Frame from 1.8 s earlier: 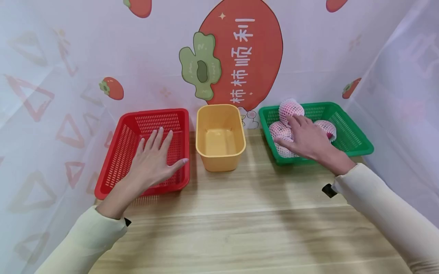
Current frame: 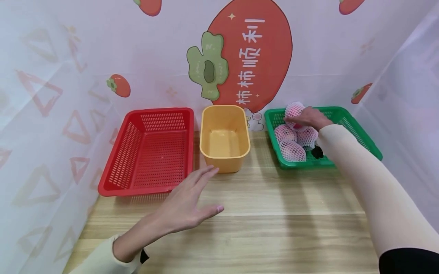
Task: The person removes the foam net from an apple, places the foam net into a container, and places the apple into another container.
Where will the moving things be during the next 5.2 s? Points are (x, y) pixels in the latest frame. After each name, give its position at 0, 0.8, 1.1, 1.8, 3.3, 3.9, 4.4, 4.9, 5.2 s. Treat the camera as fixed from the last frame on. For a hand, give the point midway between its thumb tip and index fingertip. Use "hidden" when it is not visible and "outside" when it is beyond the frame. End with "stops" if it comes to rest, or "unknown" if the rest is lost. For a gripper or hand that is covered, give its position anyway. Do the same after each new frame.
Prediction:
red apple: (296, 116) (299, 113) (304, 109) (292, 125) (260, 189) (255, 192) stops
white foam net: (295, 114) (299, 111) (303, 108) (290, 123) (257, 189) (253, 192) stops
left hand: (217, 188) (221, 190) (221, 189) (221, 186) (218, 187) (230, 191) (236, 191) (239, 193) (240, 196)
right hand: (290, 123) (297, 116) (300, 113) (290, 126) (256, 190) (252, 192) (250, 193) stops

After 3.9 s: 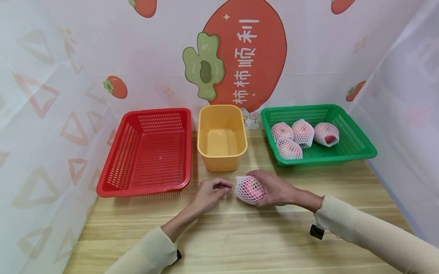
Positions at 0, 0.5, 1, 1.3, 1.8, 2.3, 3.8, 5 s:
red apple: (252, 190) (249, 191) (249, 191) (249, 191) (246, 188) (241, 189) (225, 192) (187, 157)
white foam net: (250, 190) (247, 191) (247, 191) (247, 191) (245, 189) (244, 190) (248, 174) (228, 114)
left hand: (228, 189) (233, 190) (236, 192) (238, 194) (237, 192) (236, 192) (226, 192) (186, 156)
right hand: (249, 191) (247, 192) (245, 192) (244, 190) (241, 189) (241, 189) (256, 171) (231, 112)

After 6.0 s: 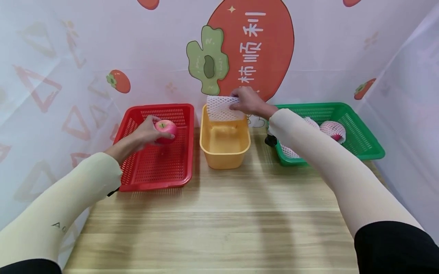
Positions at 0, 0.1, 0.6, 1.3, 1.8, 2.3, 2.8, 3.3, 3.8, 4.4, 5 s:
red apple: (165, 131) (163, 131) (162, 128) (159, 129) (156, 132) stops
white foam net: (224, 108) (224, 108) (224, 128) stops
red apple: (290, 151) (290, 151) (290, 151) (290, 151) (290, 151) (290, 151) (290, 151) (290, 151) (290, 145) (291, 145) (294, 143)
white foam net: (289, 151) (289, 151) (289, 151) (289, 151) (289, 151) (289, 151) (289, 151) (289, 151) (288, 144) (289, 145) (293, 142)
left hand: (164, 128) (163, 128) (160, 125) (153, 123) (147, 124) (150, 127) (148, 121) (146, 119) (144, 119) (146, 119) (155, 126)
right hand: (225, 105) (225, 105) (228, 102) (242, 100) (265, 106) (285, 120) (292, 137) (291, 151) (291, 153) (290, 153) (295, 147)

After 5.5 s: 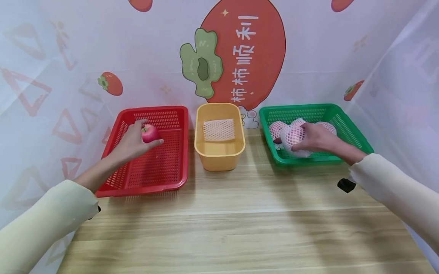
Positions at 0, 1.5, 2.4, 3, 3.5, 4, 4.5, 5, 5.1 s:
red apple: (296, 139) (269, 176) (252, 195) (245, 200) (241, 202) (239, 203) (237, 201) (234, 200) (232, 199)
white foam net: (294, 139) (267, 176) (250, 195) (244, 200) (240, 202) stops
left hand: (151, 131) (181, 172) (209, 190) (221, 194) (226, 199) stops
right hand: (293, 142) (266, 177) (249, 196) (244, 200) (241, 202) (236, 202) (235, 198) stops

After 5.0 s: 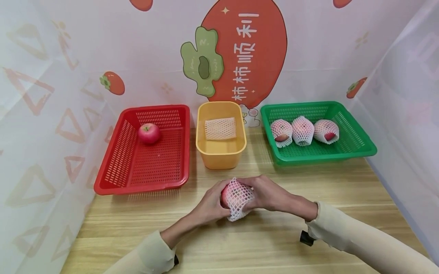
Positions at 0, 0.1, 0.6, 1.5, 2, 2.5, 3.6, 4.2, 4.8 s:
red apple: (235, 198) (233, 197) (226, 195) (215, 195) (205, 189) (185, 164) (165, 128) (166, 129) (168, 130)
white foam net: (239, 199) (239, 199) (240, 194) (244, 173) (236, 145) (226, 126) (217, 136) (222, 143) (222, 143)
left hand: (231, 197) (230, 197) (227, 196) (218, 195) (209, 190) (189, 164) (165, 126) stops
right hand: (236, 196) (236, 195) (242, 191) (249, 167) (241, 141) (230, 123) (219, 132) (217, 137) (225, 130)

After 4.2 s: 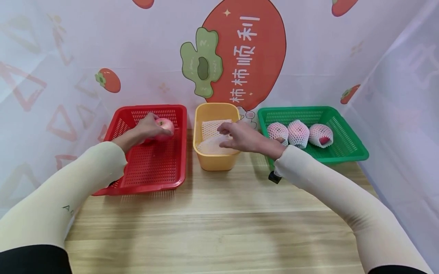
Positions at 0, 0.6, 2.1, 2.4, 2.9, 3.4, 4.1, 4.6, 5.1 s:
left hand: (162, 127) (163, 127) (167, 126) (167, 126) (167, 124) (172, 128) (171, 140) (173, 147) (172, 150)
right hand: (215, 139) (224, 131) (272, 115) (279, 116) (281, 130) (277, 133) (271, 132) (267, 131) (271, 133)

